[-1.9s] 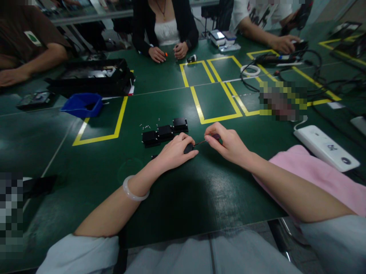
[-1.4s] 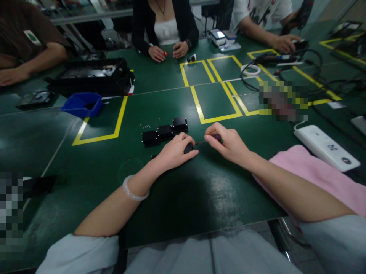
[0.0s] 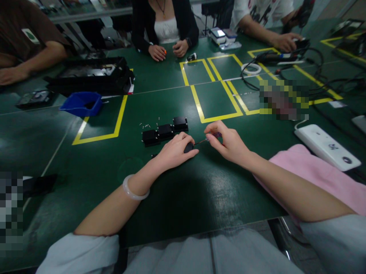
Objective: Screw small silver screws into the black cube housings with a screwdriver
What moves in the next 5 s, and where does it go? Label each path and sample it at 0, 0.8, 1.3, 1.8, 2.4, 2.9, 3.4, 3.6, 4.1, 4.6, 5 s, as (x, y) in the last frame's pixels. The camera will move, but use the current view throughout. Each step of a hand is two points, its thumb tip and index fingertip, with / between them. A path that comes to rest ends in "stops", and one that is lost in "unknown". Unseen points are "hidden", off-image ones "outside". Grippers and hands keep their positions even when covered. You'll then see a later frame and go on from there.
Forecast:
small screwdriver with purple handle: (209, 139) (209, 139) (209, 138) (209, 137) (208, 138) (209, 138) (208, 138) (208, 138) (208, 138) (211, 136) (216, 127)
left hand: (199, 151)/(195, 146) (199, 151)/(194, 147) (198, 150)/(195, 146) (196, 150)/(194, 145) (192, 147)/(193, 147) (191, 146)/(191, 145) (189, 146)/(188, 145) stops
right hand: (207, 136)/(205, 134) (205, 137)/(206, 136) (208, 135)/(207, 136) (208, 135)/(207, 135) (207, 136)/(206, 136) (207, 136)/(206, 136) (206, 137)/(205, 137) (206, 137)/(205, 138) (205, 137)/(205, 139) (209, 130)/(210, 133) (216, 118)/(220, 119)

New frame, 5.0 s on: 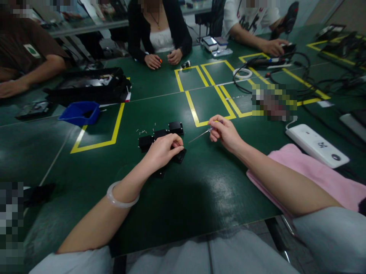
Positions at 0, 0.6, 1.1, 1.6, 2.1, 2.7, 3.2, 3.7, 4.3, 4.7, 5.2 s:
small screwdriver with purple handle: (208, 131) (209, 130) (208, 130) (208, 130) (208, 130) (208, 130) (208, 129) (208, 130) (207, 130) (206, 129) (202, 137)
small silver screw: (184, 147) (182, 141) (184, 142) (186, 143) (187, 144) (184, 144) (186, 144) (186, 144) (185, 142) (153, 122) (138, 133)
left hand: (184, 148)/(182, 148) (184, 143)/(180, 140) (183, 143)/(181, 139) (184, 144)/(184, 139) (185, 144)/(185, 140) (186, 146)/(183, 143) (186, 147)/(184, 142) (184, 144)/(185, 141) (184, 143)/(185, 143) (151, 125)/(150, 123) (138, 134)/(138, 132)
right hand: (208, 122)/(212, 124) (210, 122)/(212, 123) (209, 122)/(211, 124) (209, 122)/(211, 124) (208, 121)/(211, 124) (208, 122)/(211, 124) (208, 122)/(211, 125) (208, 122)/(211, 125) (208, 122)/(211, 125) (205, 123)/(205, 127) (200, 130)/(202, 135)

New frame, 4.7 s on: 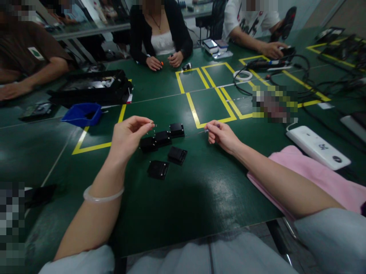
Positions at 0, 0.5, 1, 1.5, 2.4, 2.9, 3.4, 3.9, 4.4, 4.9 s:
small screwdriver with purple handle: (206, 131) (203, 139) (203, 133) (199, 139) (197, 140) stops
black square housing: (177, 155) (177, 155) (177, 155) (178, 154) (185, 154) (186, 154) (189, 155) stops
small silver screw: (154, 124) (140, 134) hidden hidden hidden hidden hidden hidden hidden hidden
left hand: (153, 127)/(152, 124) (139, 135)/(139, 134) (156, 137)/(155, 127) (170, 155)/(175, 145) (185, 160)/(182, 149) (186, 157)/(183, 146) (180, 139)/(196, 148) (179, 141)/(195, 149) (180, 143)/(196, 148) (179, 144)/(195, 147)
right hand: (206, 125)/(206, 129) (202, 132)/(203, 137) (205, 126)/(202, 133) (195, 148)/(194, 146) (195, 157)/(190, 144) stops

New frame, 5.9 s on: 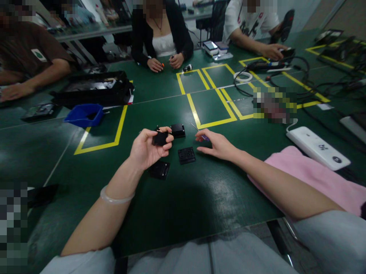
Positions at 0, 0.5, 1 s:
small screwdriver with purple handle: (200, 135) (201, 133) (206, 131)
left hand: (157, 133)/(168, 131) (172, 141)/(168, 138) (190, 162)/(191, 146)
right hand: (198, 150)/(196, 139) (198, 147)/(197, 137) (203, 136)/(201, 135)

